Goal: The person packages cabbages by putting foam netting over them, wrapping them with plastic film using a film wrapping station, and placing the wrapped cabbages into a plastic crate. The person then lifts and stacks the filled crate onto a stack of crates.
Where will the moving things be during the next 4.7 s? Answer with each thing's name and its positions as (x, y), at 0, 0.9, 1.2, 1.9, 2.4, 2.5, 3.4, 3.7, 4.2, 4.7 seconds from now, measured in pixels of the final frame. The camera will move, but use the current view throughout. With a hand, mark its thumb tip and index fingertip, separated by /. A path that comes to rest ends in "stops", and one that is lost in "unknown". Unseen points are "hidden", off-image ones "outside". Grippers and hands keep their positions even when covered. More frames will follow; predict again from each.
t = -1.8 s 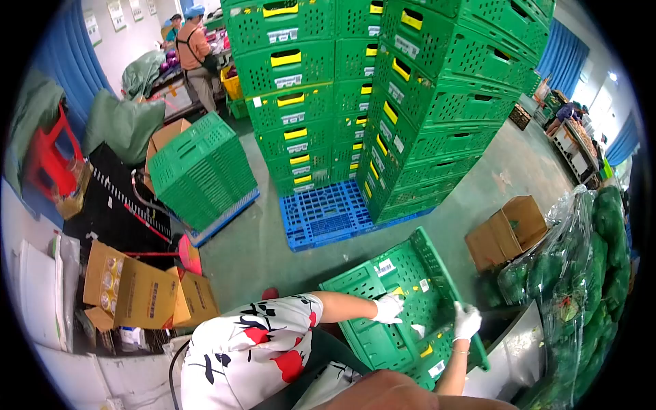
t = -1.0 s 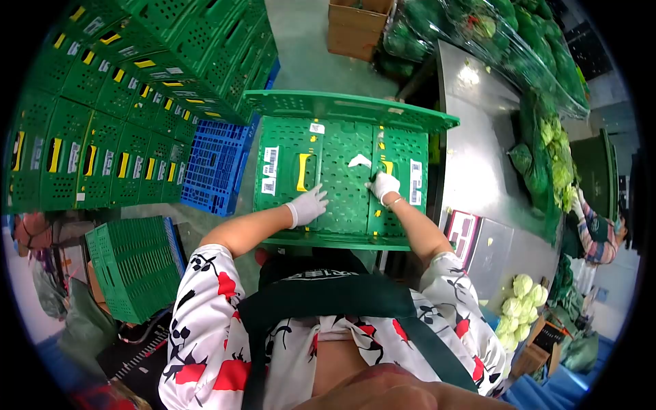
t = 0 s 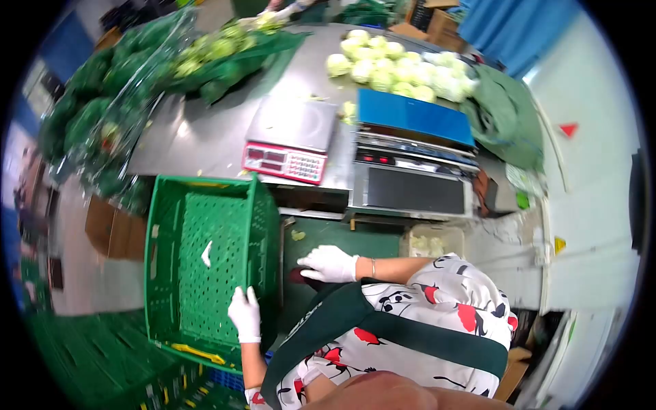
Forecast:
green folding plastic crate: (210, 269) (219, 241) stops
cabbage in white foam net: (422, 76) (422, 76) (422, 76) (412, 77) (384, 55) (352, 68) (302, 128) (340, 103) (412, 121) (412, 124)
green woven sack: (504, 115) (509, 111) (498, 107) (490, 115) stops
left hand: (249, 288)/(242, 292) (404, 142)/(403, 123) (421, 109)/(421, 96) (419, 76)/(403, 72) (382, 50)/(377, 49) (351, 64)/(342, 61) (302, 124)/(274, 123) (336, 88)/(330, 89) (408, 111)/(396, 102) (377, 138)/(372, 125)
right hand: (304, 275)/(302, 263) (466, 107)/(467, 110) (483, 103)/(483, 106) (417, 72)/(409, 76) (409, 63)/(408, 57) (402, 73)/(398, 69) (312, 113)/(314, 107) (346, 83)/(341, 89) (430, 104)/(423, 112) (443, 148)/(444, 147)

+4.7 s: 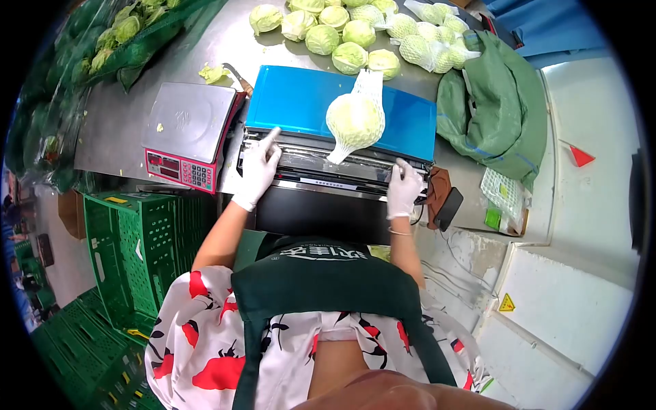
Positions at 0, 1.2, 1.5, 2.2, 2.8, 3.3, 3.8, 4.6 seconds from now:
cabbage in white foam net: (356, 120) (331, 223) (324, 225) (326, 252) (186, 209) hidden hidden hidden
green woven sack: (495, 108) (495, 108) (495, 108) (495, 108) (495, 108) (497, 106) (515, 107) (506, 110)
clear plastic film: (333, 166) (325, 196) (317, 200) hidden hidden hidden hidden hidden
left hand: (280, 154)/(277, 132) (319, 216)/(318, 221) (298, 239)/(300, 224) (307, 249)/(311, 241) (152, 207)/(178, 191) (119, 223)/(116, 234) (366, 45)/(372, 33) (467, 174)/(467, 167)
right hand: (394, 167)/(399, 163) (347, 208)/(330, 213) (352, 241)/(350, 233) (319, 249)/(309, 239) (438, 113)/(439, 105) (474, 117)/(476, 122) (519, 106)/(530, 105) (480, 102)/(484, 97)

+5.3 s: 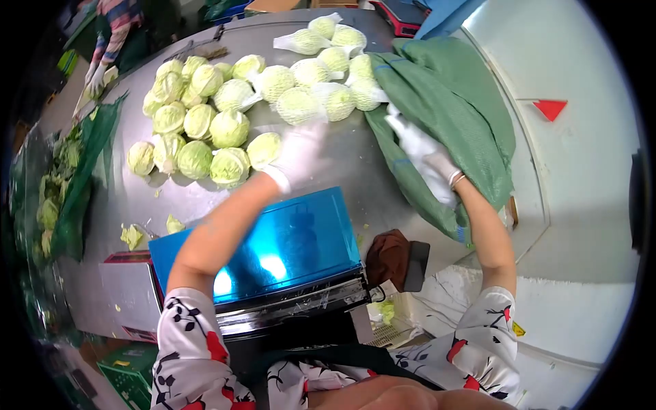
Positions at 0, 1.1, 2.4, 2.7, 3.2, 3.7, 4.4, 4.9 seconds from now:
pale green cabbage: (264, 151) (126, 224) (126, 297) stops
bunch of white foam nets: (418, 149) (374, 178) (355, 205) stops
white foam net sleeve: hidden hidden (287, 293) (176, 359) (179, 394) (180, 401) (174, 398) (140, 362)
left hand: (326, 168)/(325, 130) (124, 218)/(115, 209) (120, 299)/(107, 299) (163, 359)/(157, 342) (141, 377)/(137, 359) (145, 391)/(136, 377) (125, 380)/(128, 380) (125, 378)/(124, 365)
right hand: (402, 130)/(396, 113) (377, 213)/(377, 192) (238, 264)/(232, 241) (136, 334)/(127, 305) (137, 360)/(132, 350) (136, 375)/(131, 375) (143, 384)/(148, 384) (134, 339)/(139, 342)

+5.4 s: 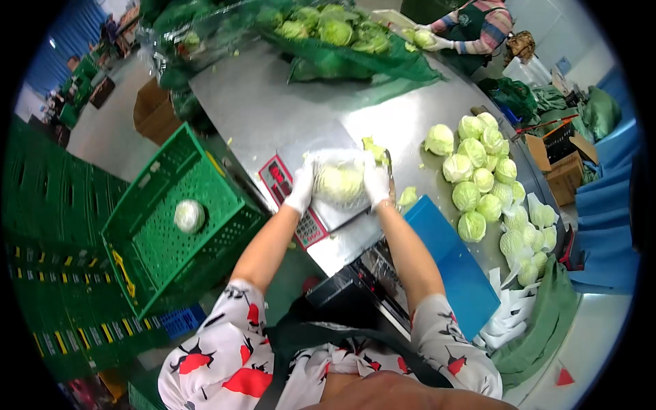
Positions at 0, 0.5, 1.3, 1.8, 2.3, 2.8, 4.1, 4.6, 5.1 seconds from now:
pale green cabbage: (339, 182) (409, 249) (458, 291) (458, 291) (460, 278) (377, 346) (341, 357) (178, 199) hidden
white foam net sleeve: (339, 176) (408, 248) (459, 289) (459, 289) (461, 279) (378, 347) (342, 358) (179, 199) hidden
clear plastic film: hidden hidden (425, 312) (422, 345) (442, 299) (396, 330) hidden hidden hidden
left hand: (314, 163)/(322, 166) (412, 222)/(427, 223) (394, 268)/(402, 243) (389, 333)/(396, 332) (450, 296)/(469, 261) (381, 346)/(372, 340) (384, 347)/(396, 344) (157, 187)/(174, 182) (400, 183)/(401, 159)
right hand: (369, 155)/(367, 172) (452, 237)/(437, 232) (458, 334)/(470, 340) (440, 382)/(438, 382) (452, 299)/(475, 273) (397, 352)/(383, 341) (372, 341)/(371, 333) (516, 301)/(526, 300) (568, 314)/(575, 312)

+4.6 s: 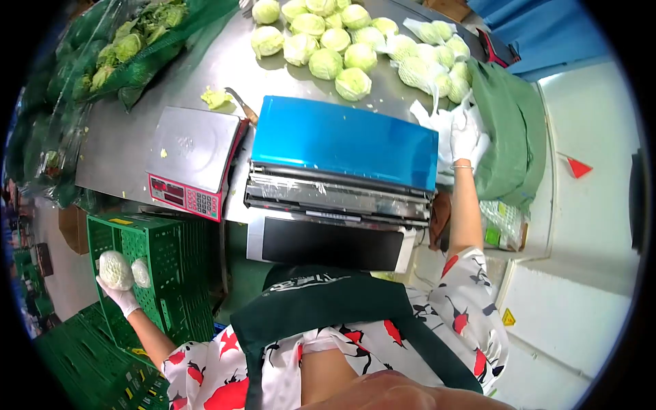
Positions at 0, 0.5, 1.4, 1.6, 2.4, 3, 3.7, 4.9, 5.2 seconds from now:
pale green cabbage: (116, 270) hidden hidden hidden (140, 241) stops
pale green cabbage: (353, 84) (353, 84) (269, 71) (200, 125) (162, 155) (162, 155) (199, 163) (351, 152) (351, 152)
white foam net sleeve: (116, 270) hidden hidden hidden (140, 241) stops
white foam net sleeve: hidden (492, 95) (427, 172) (411, 145) (224, 240) (221, 209) (208, 156) (351, 149) (351, 149)
left hand: (98, 276)/(107, 261) (213, 111)/(203, 93) (279, 91)/(259, 51) (215, 140)/(193, 105) (171, 193)/(180, 188) (156, 222)/(173, 183) (175, 154)/(185, 141) (274, 187)/(261, 159) (281, 186)/(287, 177)
right hand: (453, 118)/(464, 111) (521, 96)/(528, 90) (417, 101)/(409, 104) (387, 86)/(378, 87) (243, 214)/(235, 219) (229, 174)/(218, 176) (202, 120)/(216, 129) (386, 194)/(411, 189) (388, 199)/(401, 191)

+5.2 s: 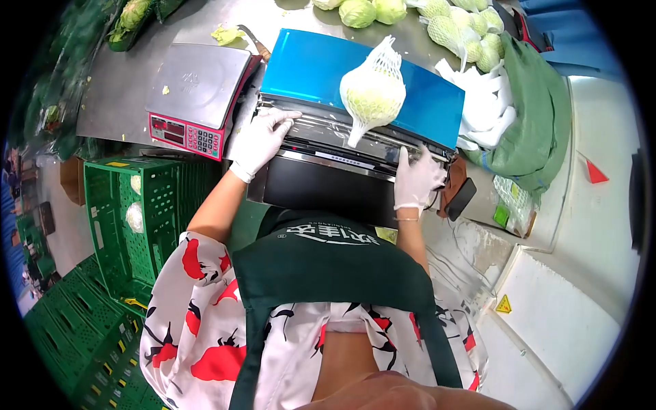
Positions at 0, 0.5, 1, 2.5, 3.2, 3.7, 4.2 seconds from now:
pale green cabbage: (372, 95) (372, 95) (365, 119) (338, 235) (217, 186) (115, 238) (130, 254)
white foam net sleeve: (372, 92) (372, 92) (365, 119) (338, 235) (217, 186) (115, 238) (130, 254)
clear plastic film: (343, 138) (374, 107) (359, 130) hidden hidden hidden hidden
left hand: (290, 123)/(298, 114) (300, 135)/(306, 78) (353, 124)/(352, 95) (305, 211)/(311, 206) (179, 170)/(214, 157) (90, 235)/(98, 224) (338, 14)/outside
right hand: (406, 151)/(421, 146) (460, 181)/(471, 146) (392, 119)/(383, 105) (325, 230)/(309, 220) (437, 121)/(436, 113) (476, 75)/(479, 72) (554, 80)/(563, 82)

